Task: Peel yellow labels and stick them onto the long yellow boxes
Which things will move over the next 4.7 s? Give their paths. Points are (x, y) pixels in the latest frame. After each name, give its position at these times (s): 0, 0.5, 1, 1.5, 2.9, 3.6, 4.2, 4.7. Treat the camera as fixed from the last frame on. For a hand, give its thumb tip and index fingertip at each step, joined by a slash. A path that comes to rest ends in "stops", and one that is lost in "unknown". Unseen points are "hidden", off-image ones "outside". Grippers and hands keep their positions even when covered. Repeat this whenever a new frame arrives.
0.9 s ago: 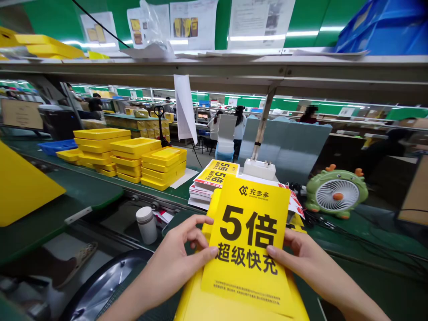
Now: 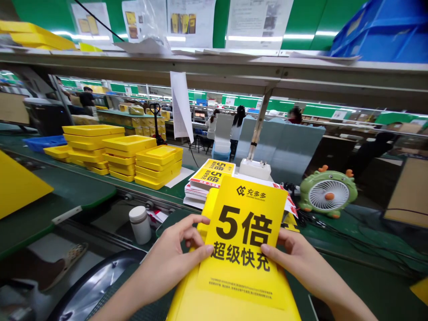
yellow printed label: (243, 236) (243, 236) (242, 237) (243, 237) (249, 236) (250, 234) (264, 233) (265, 227)
left hand: (211, 245)/(209, 229) (212, 244)/(208, 239) (212, 245)/(210, 234) (209, 244)/(205, 247) (214, 240)/(204, 218) (207, 273)/(202, 223) (221, 277)/(210, 211) (229, 271)/(222, 199)
right hand: (262, 248)/(252, 238) (262, 247)/(252, 239) (263, 247)/(253, 240) (263, 249)/(253, 241) (273, 247)/(264, 241) (271, 249)/(261, 241) (271, 249)/(262, 248) (271, 249)/(262, 248)

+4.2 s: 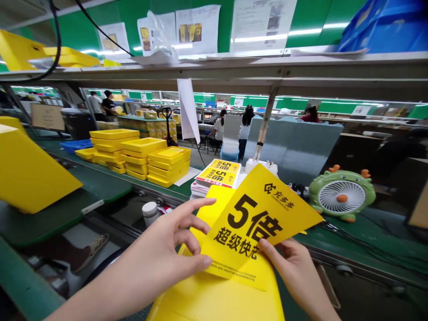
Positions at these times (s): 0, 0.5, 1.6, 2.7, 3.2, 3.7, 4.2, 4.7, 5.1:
yellow printed label: (254, 225) (258, 221) (228, 226) (223, 234) (224, 230) stops
left hand: (209, 256)/(205, 203) (214, 250)/(213, 191) (190, 246)/(192, 213) (219, 278)/(230, 252) (201, 194)/(202, 203) (211, 199)/(209, 202) (212, 198)/(208, 203) (215, 196)/(211, 188) (217, 194)/(215, 188)

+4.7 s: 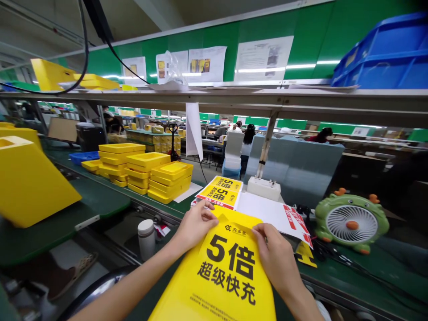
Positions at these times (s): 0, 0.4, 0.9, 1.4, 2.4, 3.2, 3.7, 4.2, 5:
yellow printed label: (229, 264) (228, 264) (228, 264) (228, 263) (230, 268) (229, 263) (230, 266) (238, 273) (242, 276)
left hand: (217, 221)/(213, 211) (219, 218)/(217, 212) (218, 218)/(217, 212) (219, 217)/(217, 212) (214, 227)/(214, 211) (202, 238)/(205, 231) (202, 263)/(197, 263) (206, 263)/(203, 272) (221, 269)/(208, 255)
right hand: (256, 230)/(255, 235) (253, 227)/(257, 221) (237, 220)/(235, 213) (257, 226)/(249, 220) outside/(240, 315) (208, 244)/(207, 248) (216, 243)/(213, 249) (220, 244)/(218, 249) (224, 244)/(225, 249)

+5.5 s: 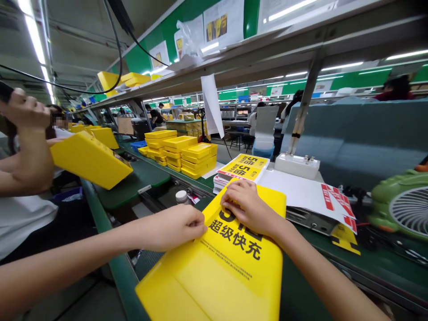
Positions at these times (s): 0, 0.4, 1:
left hand: (211, 229)/(193, 240) (215, 221)/(197, 236) (223, 213)/(201, 221)

